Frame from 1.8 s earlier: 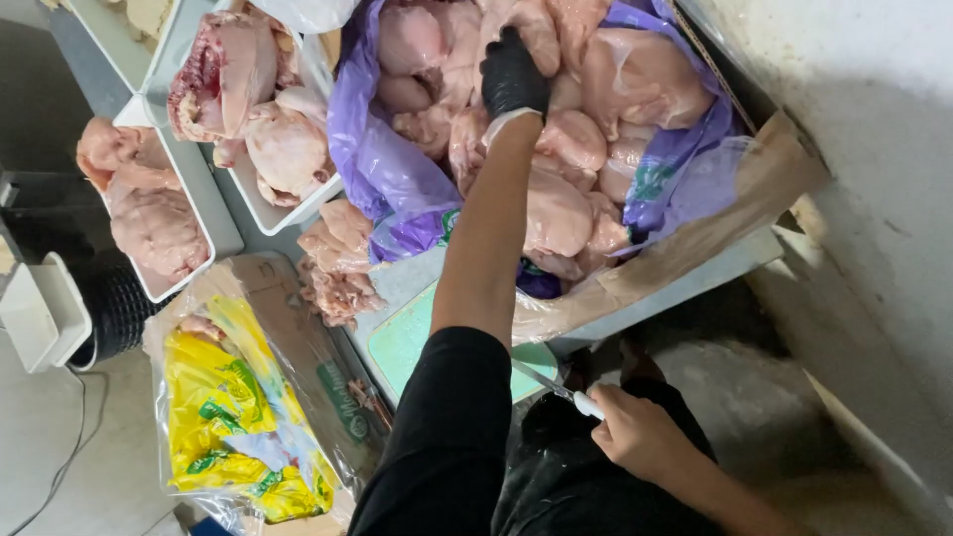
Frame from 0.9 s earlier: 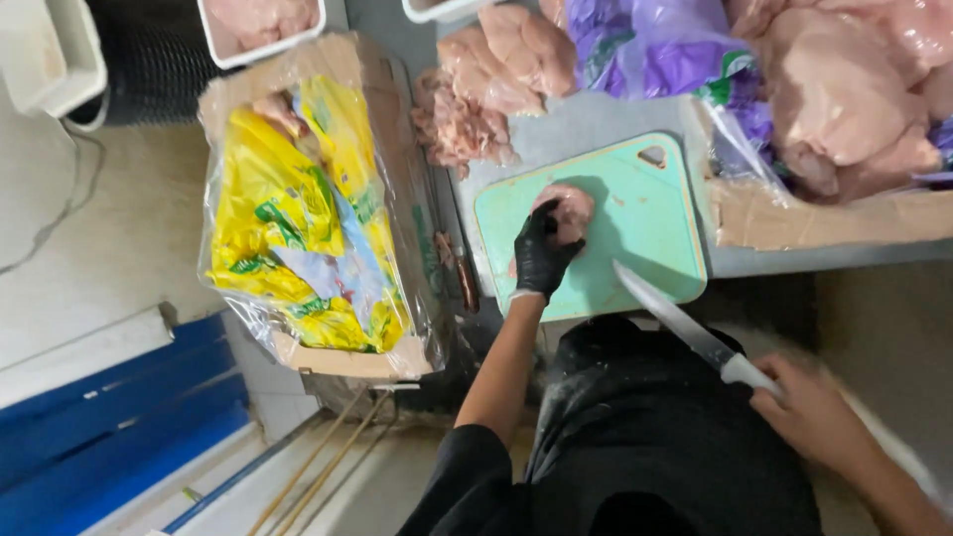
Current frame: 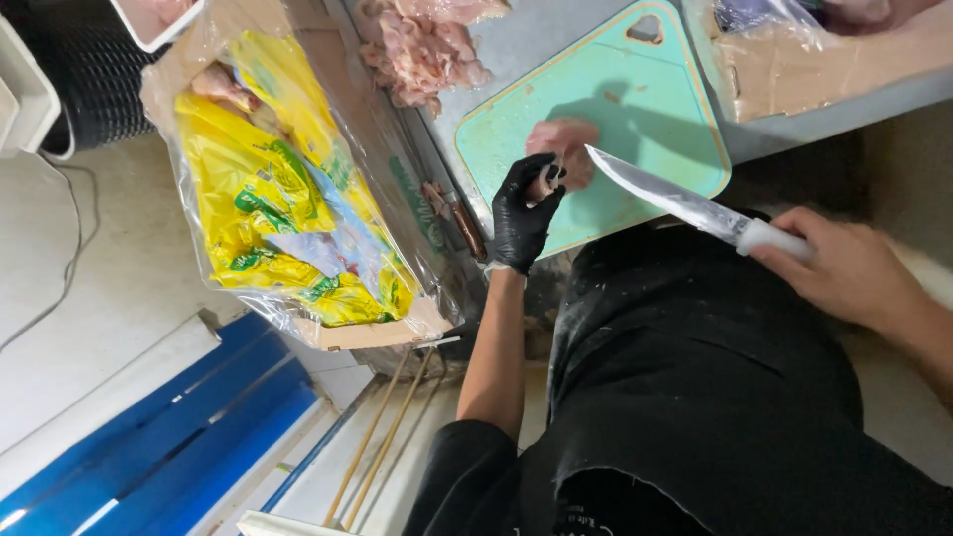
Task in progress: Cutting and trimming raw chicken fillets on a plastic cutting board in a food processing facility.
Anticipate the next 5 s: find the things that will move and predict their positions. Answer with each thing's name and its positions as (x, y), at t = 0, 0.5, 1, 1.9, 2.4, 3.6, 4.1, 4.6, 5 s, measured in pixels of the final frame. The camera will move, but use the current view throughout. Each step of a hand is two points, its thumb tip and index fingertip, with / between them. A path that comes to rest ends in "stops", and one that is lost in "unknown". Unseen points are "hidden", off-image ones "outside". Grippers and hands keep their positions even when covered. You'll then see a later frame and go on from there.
white-handled knife: (709, 217) (722, 193) (685, 201) (621, 209) (655, 284) (615, 179) (689, 183) (639, 193) (746, 202)
raw chicken breast: (560, 155) (560, 156) (563, 139) (570, 141) (559, 152) (568, 155) (561, 135) (563, 158) (563, 152)
narrow raw chicken tender: hidden hidden hidden hidden (443, 189) (648, 103) stops
left hand: (561, 186)/(554, 161) (542, 209)/(563, 172) (548, 153)/(544, 152) (550, 167)/(550, 156) (475, 174)/(447, 164) (548, 130)/(548, 125) (571, 153)/(567, 145) (547, 163)/(544, 161) (472, 76)/(468, 50)
right hand: (758, 255)/(776, 237) (777, 233)/(788, 217) (733, 234)/(742, 229) (674, 235)/(687, 234) (711, 298)/(722, 303) (652, 202)/(656, 202) (742, 221)/(754, 213) (682, 213)/(693, 219) (793, 254)/(797, 245)

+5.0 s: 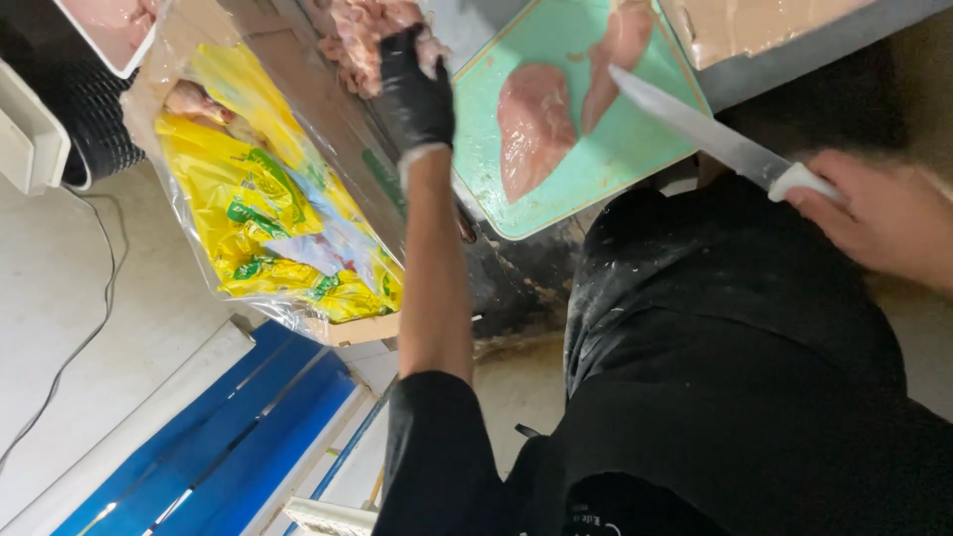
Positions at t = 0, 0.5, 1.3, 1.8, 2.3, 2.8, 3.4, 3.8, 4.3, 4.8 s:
white-handled knife: (737, 150) (721, 116) (700, 124) (721, 152) (758, 186) (725, 126) (711, 124) (779, 142) (811, 179) (785, 129)
narrow raw chicken tender: (616, 57) (629, 69) (631, 48) (634, 49) (635, 70) (635, 61) (640, 51) (639, 50) (388, 47) outside
left hand: (430, 53)/(420, 26) (616, 86)/(600, 47) (659, 66)/(611, 20) (659, 62)/(613, 16) (617, 49)/(626, 40) (624, 73)/(618, 58) (632, 65)/(618, 47) (628, 46)/(599, 11) (349, 39)/(303, 23) (547, 97)/(542, 48)
right hand: (793, 203)/(798, 192) (775, 183)/(764, 117) (739, 182)/(731, 127) (766, 208)/(752, 152) (813, 260)/(791, 199) (781, 183)/(762, 125) (772, 193)/(748, 136) (858, 221)/(838, 142) (866, 189)/(877, 131) (855, 177)/(858, 152)

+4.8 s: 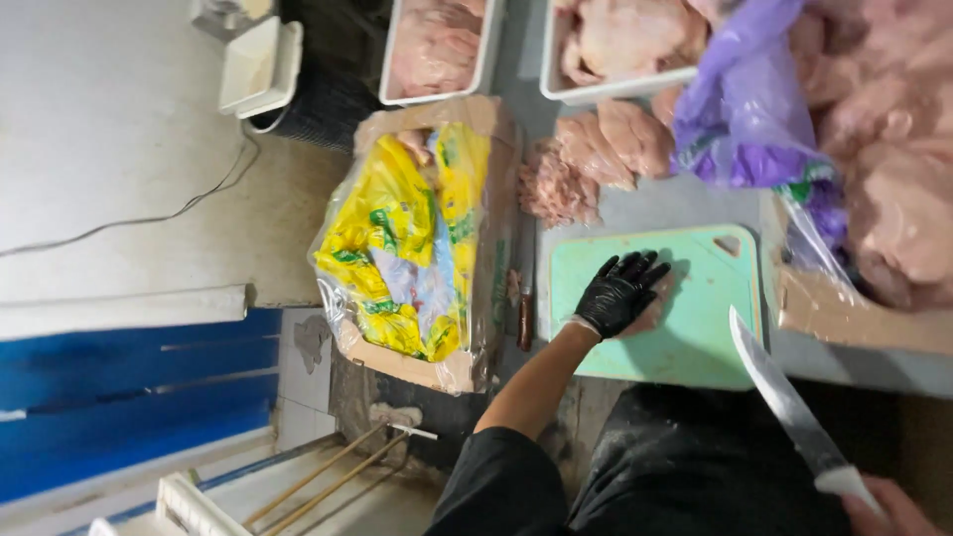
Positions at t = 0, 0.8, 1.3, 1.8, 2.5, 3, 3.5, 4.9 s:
white-handled knife: (801, 426) (710, 382) (692, 361) (676, 370) (665, 362) (640, 390) (590, 428) (617, 397)
raw chicken breast: (634, 302) (668, 309) (664, 311) (662, 312) (660, 322) (653, 330) (650, 324) (644, 315)
left hand: (653, 294)/(668, 266) (674, 325)/(696, 298) (669, 325)/(688, 292) (666, 329)/(688, 305) (666, 339)/(679, 307) (668, 348)/(675, 309) (654, 302)/(665, 274) (551, 255)/(548, 258)
right hand: (844, 494)/(851, 477) (713, 436)/(707, 447) (687, 401)/(679, 419) (671, 409)/(668, 424) (660, 385)/(664, 406) (637, 428)/(642, 442) (600, 464)/(600, 474) (621, 437)/(625, 453)

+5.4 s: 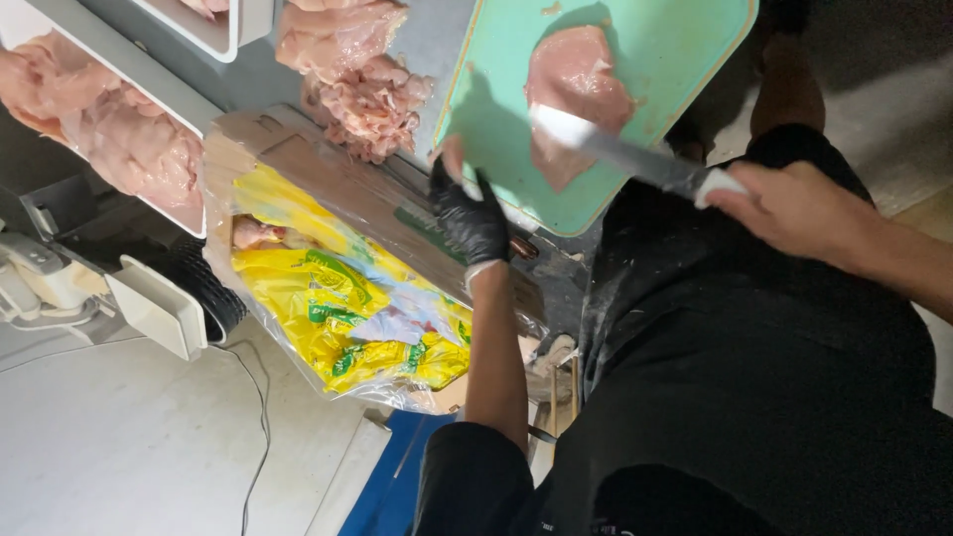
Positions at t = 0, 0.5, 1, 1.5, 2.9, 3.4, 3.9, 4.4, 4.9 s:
white-handled knife: (655, 168) (699, 99) (678, 120) (638, 106) (658, 206) (684, 258) (589, 149) (678, 233) (672, 137)
raw chicken breast: (578, 98) (599, 75) (596, 83) (589, 76) (608, 83) (603, 104) (591, 97) stops
thin raw chicken slice: hidden hidden hidden hidden hidden (546, 61) (470, 138) (447, 195) (444, 161)
left hand: (464, 177)/(447, 153) (625, 93)/(600, 35) (630, 103)/(608, 42) (629, 97)/(592, 40) (649, 94)/(590, 37) (540, 73)/(530, 40) (437, 140)/(438, 136) (417, 212)/(428, 208) (517, 146)/(486, 113)
right hand: (715, 200)/(730, 211) (737, 146)/(742, 162) (718, 164)/(730, 177) (663, 143)/(694, 147) (696, 237)/(711, 240) (741, 273)/(761, 279) (632, 178)/(658, 188) (728, 260)/(748, 260) (729, 184)/(746, 190)

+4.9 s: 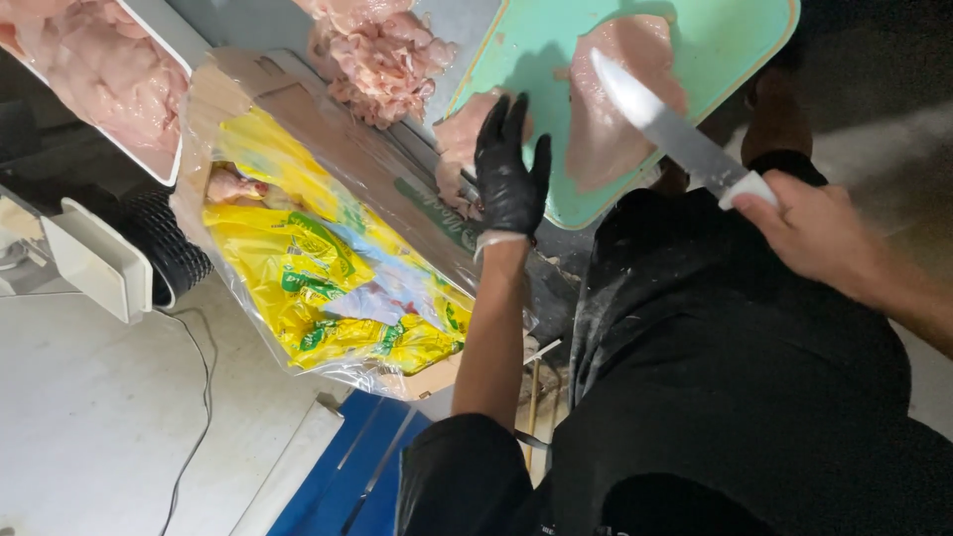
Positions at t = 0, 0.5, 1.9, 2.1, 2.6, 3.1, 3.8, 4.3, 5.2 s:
white-handled knife: (692, 149) (723, 123) (692, 106) (702, 139) (686, 155) (665, 154) (663, 154) (661, 207) (654, 130)
raw chicken breast: (622, 98) (635, 88) (632, 89) (631, 82) (626, 92) (621, 107) (626, 117) (624, 108) (625, 101)
left hand: (540, 137)/(517, 98) (656, 111)/(635, 48) (665, 105)/(643, 42) (665, 106)/(646, 44) (664, 113)/(638, 48) (651, 120)/(613, 60) (662, 120)/(617, 61) (665, 120)/(621, 54) (520, 101)/(514, 113)
right hand: (742, 201)/(754, 209) (761, 171)/(768, 187) (718, 161)/(734, 182) (732, 186)/(739, 200) (715, 189)/(721, 199) (690, 185)/(708, 197) (659, 180)/(686, 193) (691, 240)/(708, 240) (690, 174)/(709, 194)

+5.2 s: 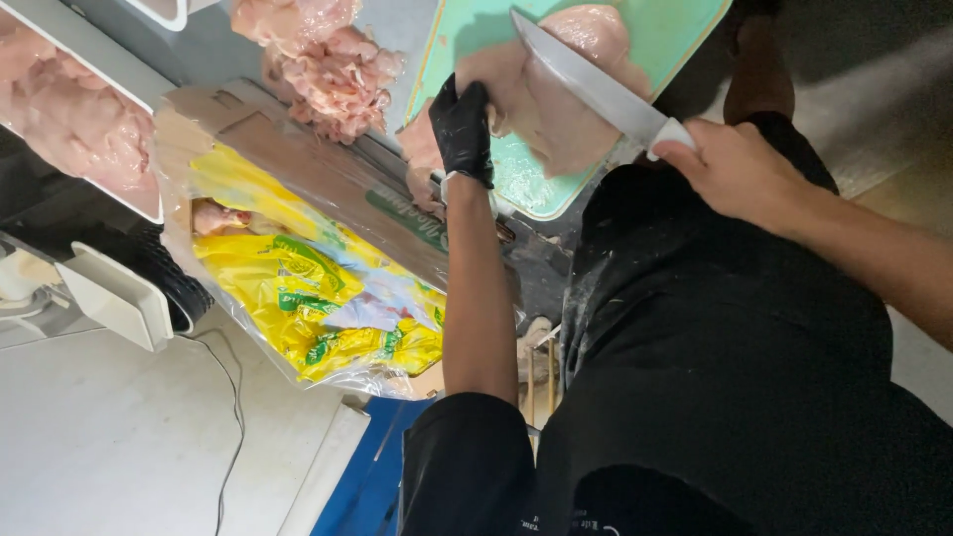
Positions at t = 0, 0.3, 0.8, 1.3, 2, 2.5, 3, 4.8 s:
white-handled knife: (618, 104) (569, 108) (652, 174) (634, 193) outside outside outside (833, 48)
raw chicken breast: (588, 74) (596, 67) (596, 67) (596, 67) (614, 62) (494, 108) (474, 77) hidden
thin raw chicken slice: (509, 89) (506, 101) (493, 131) (476, 133) (443, 114) (429, 123) (433, 106) hidden
left hand: (477, 89)/(473, 103) (471, 101)/(468, 117) (458, 138)/(467, 138) (443, 150)/(451, 155) (620, 36)/outside (443, 108)/(402, 140) (432, 76)/(443, 94) (439, 123)/(400, 104)
right hand: (660, 146)/(683, 165) (602, 153)/(624, 162) (710, 216)/(729, 218) (678, 232)/(690, 233) (769, 52)/(783, 58) (843, 3)/(842, 3) outside (948, 82)/(944, 60)

